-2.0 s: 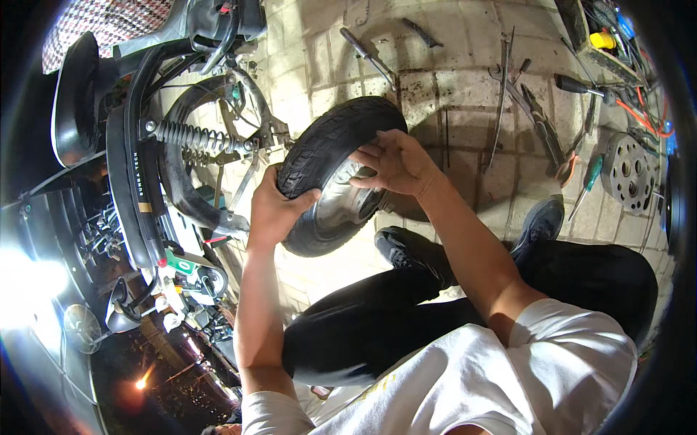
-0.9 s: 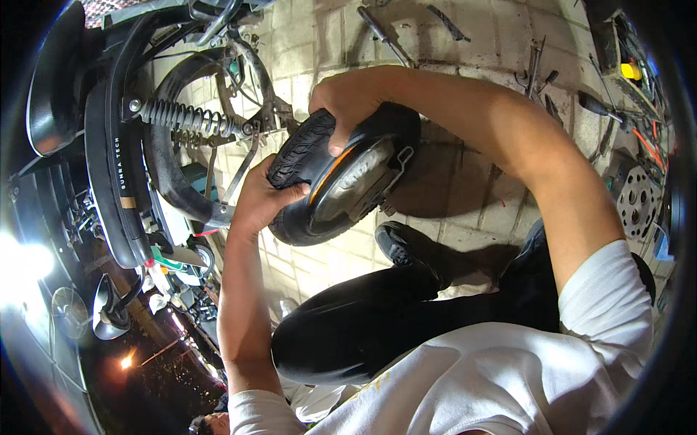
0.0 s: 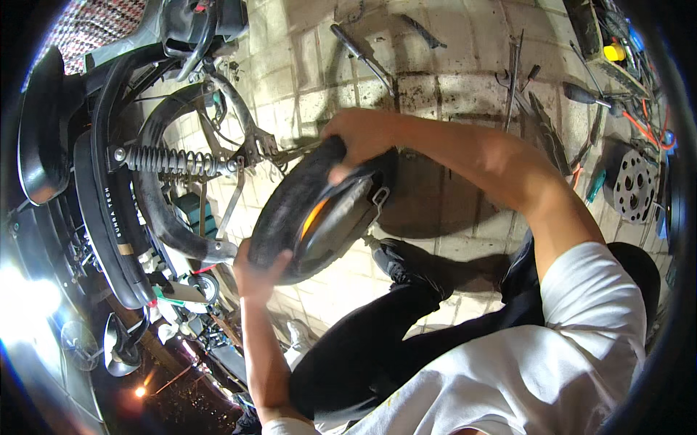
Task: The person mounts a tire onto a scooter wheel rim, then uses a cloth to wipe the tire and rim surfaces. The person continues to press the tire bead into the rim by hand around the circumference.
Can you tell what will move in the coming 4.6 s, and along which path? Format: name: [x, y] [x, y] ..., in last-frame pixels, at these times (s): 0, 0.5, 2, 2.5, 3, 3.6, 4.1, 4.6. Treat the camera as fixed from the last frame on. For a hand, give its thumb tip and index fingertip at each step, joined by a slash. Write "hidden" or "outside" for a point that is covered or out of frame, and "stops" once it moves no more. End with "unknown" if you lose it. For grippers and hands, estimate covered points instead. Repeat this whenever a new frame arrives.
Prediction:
scooter wheel with black tire and silver hub: [323, 207] [324, 196] [339, 170] [319, 203] [317, 190] [306, 197] [301, 204] [310, 174]
left hand: [286, 255]/[263, 240] [292, 225]/[269, 206] [322, 232]/[305, 209] [304, 250]/[273, 236] [306, 233]/[279, 222] [290, 217]/[278, 202] [312, 251]/[289, 243] [285, 234]/[270, 203]
right hand: [336, 190]/[333, 151] [331, 192]/[302, 154] [389, 128]/[360, 82] [364, 158]/[348, 125] [335, 180]/[314, 146] [305, 191]/[292, 156] [305, 177]/[286, 144] [314, 194]/[310, 185]

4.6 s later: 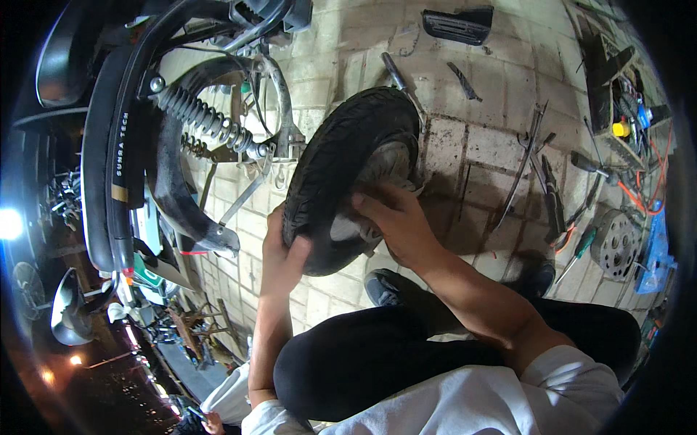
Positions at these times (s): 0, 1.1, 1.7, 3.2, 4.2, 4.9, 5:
scooter wheel with black tire and silver hub: [351, 179] [368, 181] [359, 215] [346, 201] [336, 197] stops
left hand: [305, 235]/[293, 199] [349, 238]/[315, 201] [338, 231]/[306, 217] [333, 236]/[316, 219] [313, 219]/[300, 197] [322, 217]/[308, 202] [324, 227]/[301, 196]
right hand: [356, 198]/[347, 190] [384, 248]/[373, 232] [356, 208]/[336, 173] [338, 201]/[332, 163] [338, 188]/[342, 148] [339, 192]/[334, 158] [332, 193]/[327, 158]

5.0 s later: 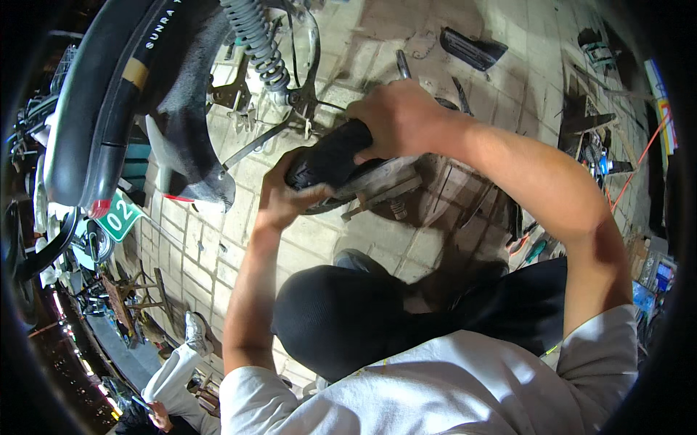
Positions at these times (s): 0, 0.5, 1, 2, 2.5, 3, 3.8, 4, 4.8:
scooter wheel with black tire and silver hub: [354, 165] [379, 162] [373, 148] [363, 150] [386, 157] [383, 141] [382, 142] [387, 143] [379, 148]
left hand: [329, 194]/[303, 158] [354, 194]/[317, 163] [350, 155]/[321, 138] [339, 177]/[319, 130] [356, 187]/[319, 150] [363, 158]/[330, 126] [360, 157]/[332, 132] [370, 155]/[336, 127] [370, 154]/[341, 125]
right hand: [361, 158]/[362, 124] [420, 157]/[415, 121] [391, 137]/[390, 106] [377, 140]/[382, 109] [433, 153]/[427, 110] [414, 139]/[413, 110] [408, 138]/[403, 105] [410, 141]/[403, 108] [393, 151]/[391, 112]

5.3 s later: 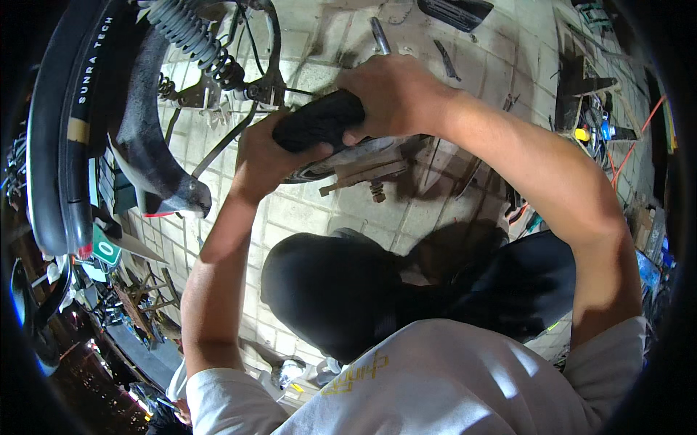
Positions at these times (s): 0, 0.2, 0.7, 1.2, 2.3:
scooter wheel with black tire and silver hub: [335, 139] [336, 133] [343, 143] [356, 130] [352, 148]
left hand: [326, 154]/[300, 128] [327, 146]/[302, 120] [303, 187]/[279, 167] [322, 190]/[275, 130] [328, 169]/[302, 148]
right hand: [350, 134]/[355, 98] [350, 128]/[357, 94] [403, 131]/[393, 85] [385, 107]/[378, 64] [354, 142]/[348, 107]

